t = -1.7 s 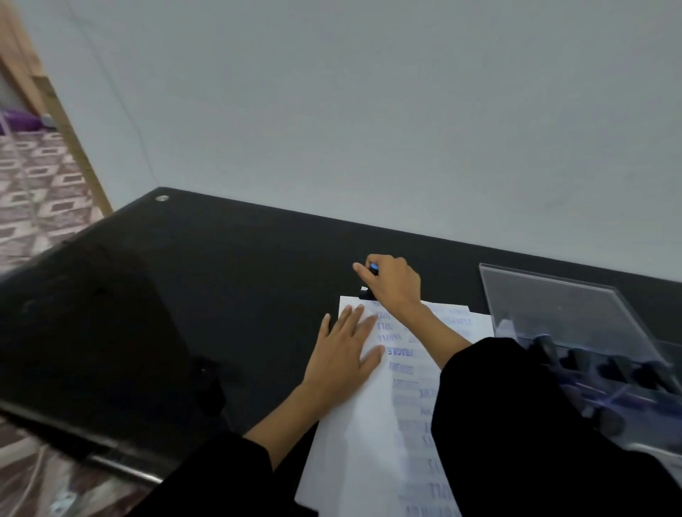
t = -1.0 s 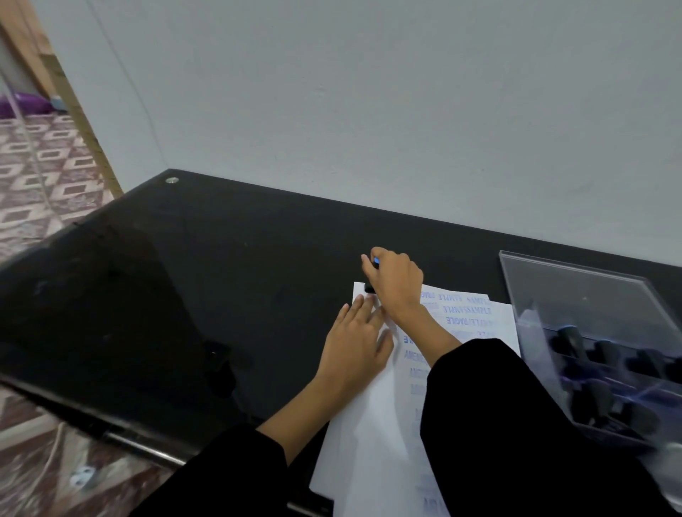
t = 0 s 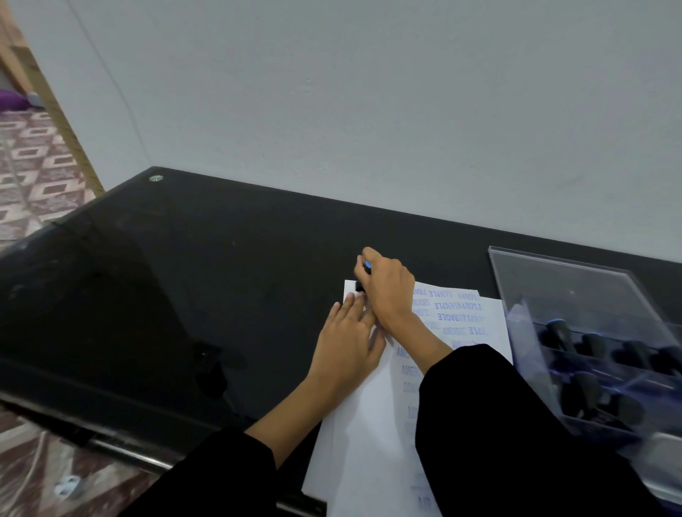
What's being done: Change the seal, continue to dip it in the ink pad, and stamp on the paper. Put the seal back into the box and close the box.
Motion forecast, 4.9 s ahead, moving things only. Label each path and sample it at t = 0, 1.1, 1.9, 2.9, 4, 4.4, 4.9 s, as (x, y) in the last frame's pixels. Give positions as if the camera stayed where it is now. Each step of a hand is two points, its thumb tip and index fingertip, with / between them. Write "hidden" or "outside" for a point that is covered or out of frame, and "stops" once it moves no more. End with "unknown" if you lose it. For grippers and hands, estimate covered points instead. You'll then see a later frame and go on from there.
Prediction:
black-handled rubber stamp: (363, 277) (466, 247) (545, 331) hidden (535, 338) stops
Artline ink pad with white lid: (661, 471) (661, 471) (661, 471) (661, 471) outside outside outside
left hand: (384, 323)/(376, 293) (427, 324)/(424, 299) (556, 352)/(533, 309) (624, 378)/(610, 348) outside outside outside
right hand: (360, 258)/(366, 263) (457, 215)/(470, 225) (532, 301)/(542, 317) outside/(678, 366) outside outside outside

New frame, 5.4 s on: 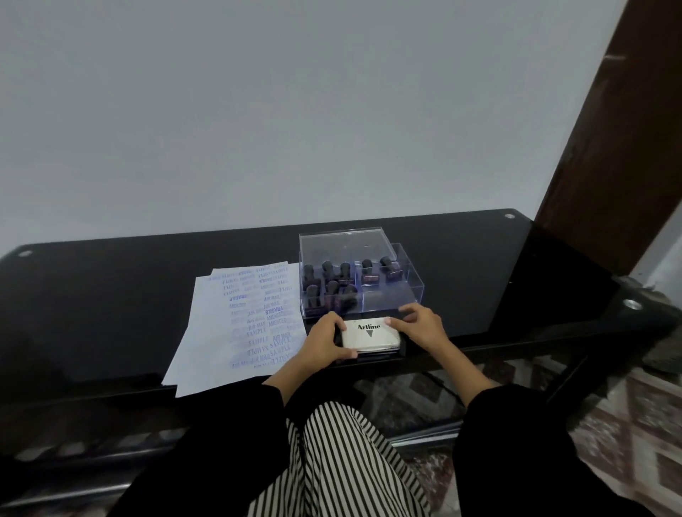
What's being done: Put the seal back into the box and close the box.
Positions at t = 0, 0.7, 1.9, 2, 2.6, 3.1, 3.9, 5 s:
Artline ink pad with white lid: (371, 336) (376, 333) (390, 273) (388, 275) (389, 275) (389, 275) (385, 282) (382, 287)
left hand: (356, 355)/(345, 331) (355, 332)/(348, 333) (365, 267)/(365, 274) (366, 268)/(366, 272) (376, 272)/(371, 265) (373, 272)/(370, 268) (379, 280)/(378, 274) (376, 287)/(380, 275)
right hand: (386, 321)/(399, 313) (382, 332)/(396, 328) (406, 260)/(405, 261) (404, 265)/(404, 258) (394, 284)/(392, 258) (396, 282)/(395, 267) (397, 280)/(392, 276) (391, 290)/(381, 277)

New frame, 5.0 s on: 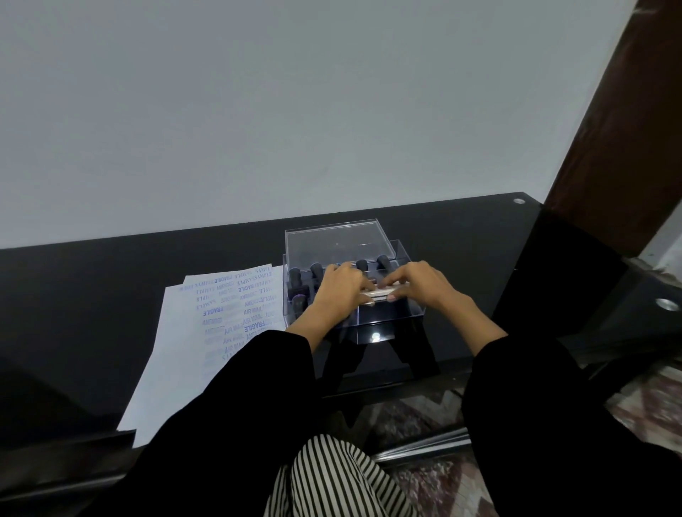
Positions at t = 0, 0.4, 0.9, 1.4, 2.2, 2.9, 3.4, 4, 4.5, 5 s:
Artline ink pad with white lid: (379, 293) (378, 295) (385, 306) (385, 300) (385, 300) (385, 300) (385, 300) (385, 300) (383, 299) (375, 279)
clear plastic lid: (336, 245) (336, 245) (336, 245) (343, 240) (333, 239) (352, 238) (352, 271) (351, 271) (348, 271) (342, 252)
clear plastic box of stamps: (353, 295) (353, 295) (353, 295) (353, 295) (353, 295) (353, 295) (353, 295) (353, 295) (350, 294) (345, 275)
left hand: (372, 296)/(377, 280) (376, 306)/(374, 283) (372, 298)/(374, 291) (321, 230)/(326, 227) (302, 228)/(302, 238) (307, 225)/(308, 225) (301, 261)/(300, 259) (303, 266)/(295, 262) (292, 291)/(291, 264) (289, 275)/(282, 247)
right hand: (390, 298)/(378, 283) (387, 295)/(380, 288) (382, 286)/(388, 298) (379, 223)/(375, 229) (365, 224)/(367, 226) (409, 215)/(406, 211) (412, 245)/(406, 241) (410, 248)/(405, 243) (413, 275)/(408, 255) (403, 258)/(402, 237)

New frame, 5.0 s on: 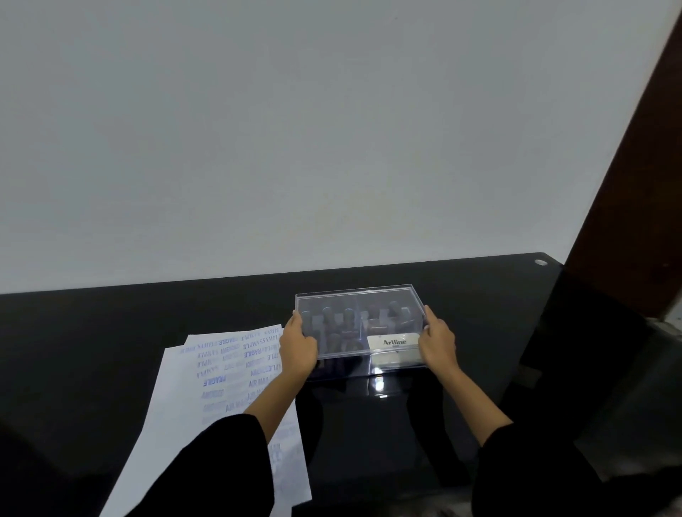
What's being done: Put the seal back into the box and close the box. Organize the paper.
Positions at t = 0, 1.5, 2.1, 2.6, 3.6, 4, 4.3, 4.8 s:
Artline ink pad with white lid: (395, 349) (378, 295) stops
clear plastic lid: (360, 319) (351, 272) stops
clear plastic box of stamps: (362, 342) (356, 291) stops
stack of stamped white paper: (216, 408) (216, 408) (235, 417) (238, 417) (240, 394) (249, 299) (250, 317) (255, 307)
left hand: (302, 342)/(295, 309) (269, 281)/(274, 274) (165, 391)/(182, 381) (152, 422)/(142, 417) (162, 400)/(166, 372) (147, 329)/(145, 302) (172, 343)/(168, 321) (182, 383)/(182, 356)
right hand: (426, 327)/(425, 303) (395, 295)/(403, 276) (273, 393)/(273, 366) (263, 429)/(264, 404) (262, 409)/(308, 372) (293, 326)/(299, 304) (293, 346)/(301, 322) (302, 372)/(299, 345)

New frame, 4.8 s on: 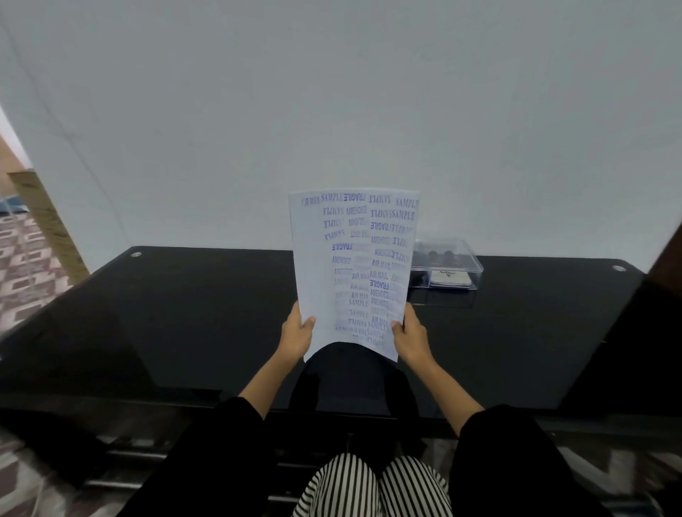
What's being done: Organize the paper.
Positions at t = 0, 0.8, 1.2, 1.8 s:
stack of stamped white paper: (353, 272) (334, 283) (341, 287) (342, 286)
left hand: (310, 314)/(307, 296) (293, 291)/(290, 283) (304, 295)/(299, 282) (306, 293)/(300, 275)
right hand: (397, 320)/(393, 300) (375, 299)/(370, 291) (379, 295)/(378, 288) (379, 294)/(380, 291)

